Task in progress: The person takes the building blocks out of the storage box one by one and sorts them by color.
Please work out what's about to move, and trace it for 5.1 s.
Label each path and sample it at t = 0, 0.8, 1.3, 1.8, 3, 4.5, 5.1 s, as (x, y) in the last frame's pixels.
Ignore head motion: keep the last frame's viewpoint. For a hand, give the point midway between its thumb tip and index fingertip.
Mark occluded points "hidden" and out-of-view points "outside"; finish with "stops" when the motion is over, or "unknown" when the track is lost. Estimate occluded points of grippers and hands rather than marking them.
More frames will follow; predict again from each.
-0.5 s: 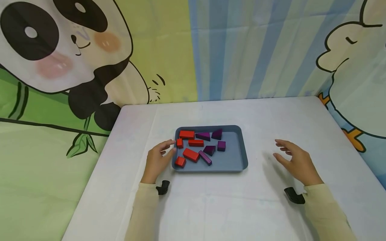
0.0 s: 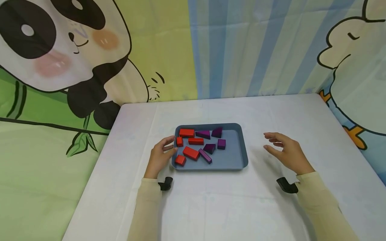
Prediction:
purple trapezoid block: (217, 133) (217, 133) (217, 133) (217, 133) (227, 122) (254, 129) (254, 129)
right hand: (263, 142) (234, 132) (223, 128) (219, 131) (229, 121) (255, 128) (257, 126)

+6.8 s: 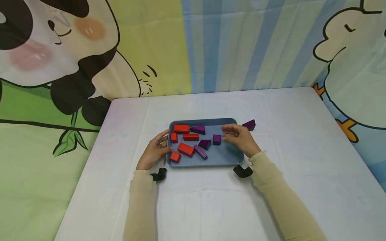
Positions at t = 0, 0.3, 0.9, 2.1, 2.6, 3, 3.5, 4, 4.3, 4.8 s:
purple cube block: (217, 139) (217, 139) (217, 140) (242, 126) (257, 121) (264, 120) (264, 124) stops
right hand: (221, 133) (217, 136) (216, 139) (241, 126) (257, 120) (265, 119) (263, 122) (263, 123) (265, 122) (266, 117)

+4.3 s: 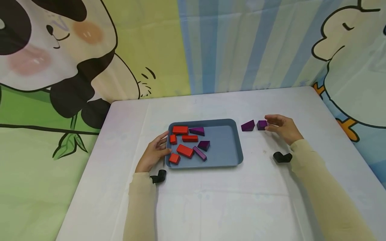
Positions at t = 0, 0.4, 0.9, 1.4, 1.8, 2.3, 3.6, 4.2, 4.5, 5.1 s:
wide purple wedge block: (204, 145) (204, 145) (204, 145) (204, 145) (204, 145) (204, 145) (204, 145) (209, 141) (214, 138) (230, 134)
right hand: (264, 122) (265, 118) (256, 117) (241, 122) (232, 126) (220, 132) (204, 144) (209, 138) (215, 135) (232, 131)

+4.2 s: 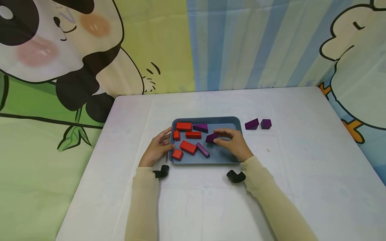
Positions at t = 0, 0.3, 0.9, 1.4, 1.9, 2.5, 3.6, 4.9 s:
wide purple wedge block: (212, 139) (218, 136) (234, 133) (252, 130) (271, 126) (283, 121) (280, 124) (279, 124)
right hand: (213, 136) (219, 133) (236, 130) (254, 126) (274, 122) (286, 118) (283, 119) (260, 107)

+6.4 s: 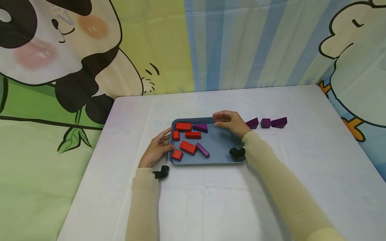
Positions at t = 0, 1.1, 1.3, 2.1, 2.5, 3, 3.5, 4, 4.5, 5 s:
long purple wedge block: (201, 128) (201, 128) (202, 127) (218, 119) (236, 117) (262, 114) (286, 113) (303, 116) (299, 121) (298, 122)
right hand: (213, 120) (204, 128) (205, 127) (221, 119) (240, 116) (267, 113) (291, 112) (307, 114) (303, 119) (303, 120)

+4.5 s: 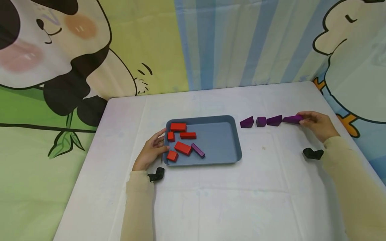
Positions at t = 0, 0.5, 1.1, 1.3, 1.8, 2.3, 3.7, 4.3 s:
right hand: (298, 117) (298, 118) (291, 114) (284, 117) (257, 124) (230, 129) (195, 150) (195, 146)

